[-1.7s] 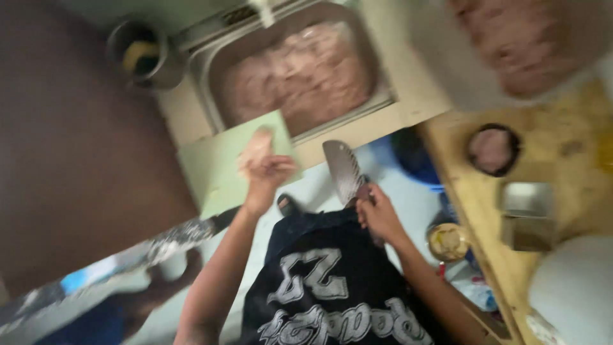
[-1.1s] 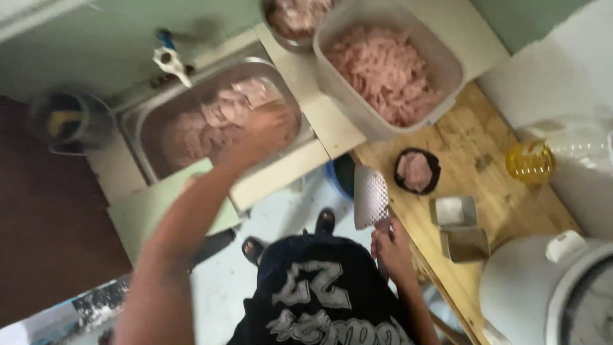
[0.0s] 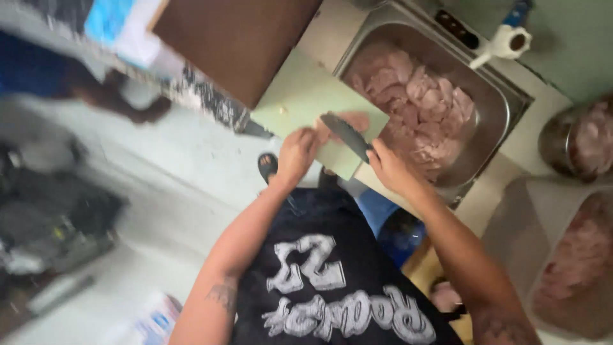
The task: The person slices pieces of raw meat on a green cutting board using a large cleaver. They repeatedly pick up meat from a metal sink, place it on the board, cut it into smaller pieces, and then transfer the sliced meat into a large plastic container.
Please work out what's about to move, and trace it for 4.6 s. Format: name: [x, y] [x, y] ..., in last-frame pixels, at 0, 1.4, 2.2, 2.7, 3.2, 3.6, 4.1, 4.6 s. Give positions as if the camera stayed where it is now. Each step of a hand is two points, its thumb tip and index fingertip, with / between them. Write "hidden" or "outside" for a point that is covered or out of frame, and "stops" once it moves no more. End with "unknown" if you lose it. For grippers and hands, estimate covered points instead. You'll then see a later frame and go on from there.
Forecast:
large cleaver with dimpled blade: [351, 138] [339, 139] [410, 245] [458, 268] [463, 213] [401, 191] [357, 144] [339, 128]
raw meat fillet: [345, 125] [345, 125] [346, 123] [346, 123] [364, 115] [337, 120] [329, 112] [319, 105]
small raw meat trimming: hidden [317, 136] [528, 258] hidden hidden hidden hidden hidden
left hand: [318, 141]/[318, 137] [320, 134]/[317, 129] [524, 256]/[531, 248] [414, 157]/[423, 144] [373, 115]/[361, 107] [321, 160]/[322, 157] [323, 123]/[315, 99] [327, 123]/[319, 98]
right hand: [368, 156]/[372, 149] [356, 158]/[357, 147] [413, 260]/[409, 258] [452, 286]/[450, 296] [462, 234]/[460, 243] [402, 214]/[399, 224] [363, 162]/[366, 169] [352, 141]/[356, 139]

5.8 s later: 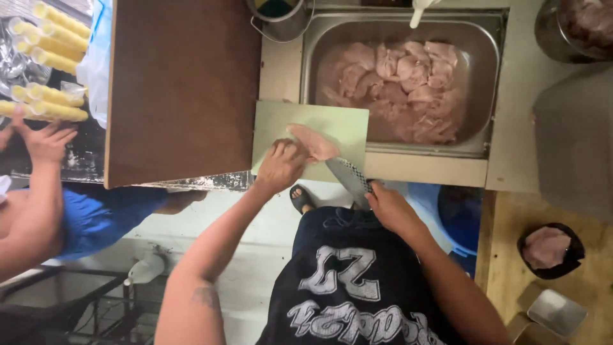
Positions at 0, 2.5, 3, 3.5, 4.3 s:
large cleaver with dimpled blade: [351, 180] [357, 180] [350, 182] [347, 167] [339, 168]
raw meat fillet: [313, 143] [324, 144] [320, 154] [323, 157] [320, 159]
left hand: [303, 168]/[305, 159] [314, 151]/[308, 147] [326, 160]/[331, 142] [332, 154]/[336, 129] [327, 155]/[331, 129]
right hand: [368, 197]/[373, 191] [354, 203]/[359, 193] [346, 209]/[348, 207] [345, 199]/[340, 195] [335, 200]/[328, 203]

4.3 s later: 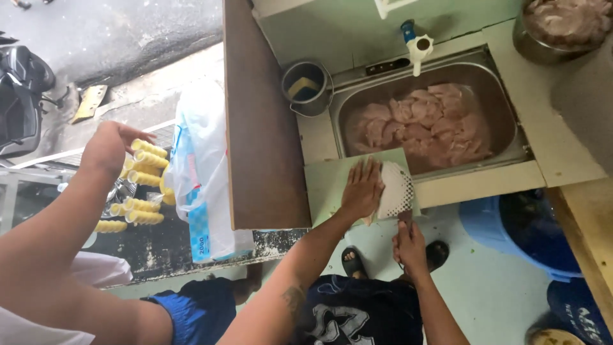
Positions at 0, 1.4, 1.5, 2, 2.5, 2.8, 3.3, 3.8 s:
large cleaver with dimpled blade: [397, 194] [394, 200] [394, 197] [393, 187] [388, 197] [386, 196] [385, 192] [396, 221]
right hand: [403, 224]/[397, 230] [395, 228]/[395, 236] [396, 226]/[394, 233] [389, 220]/[389, 225] [387, 225]/[388, 231] [384, 223]/[386, 229] [379, 223]/[381, 228] [404, 248]/[409, 247]

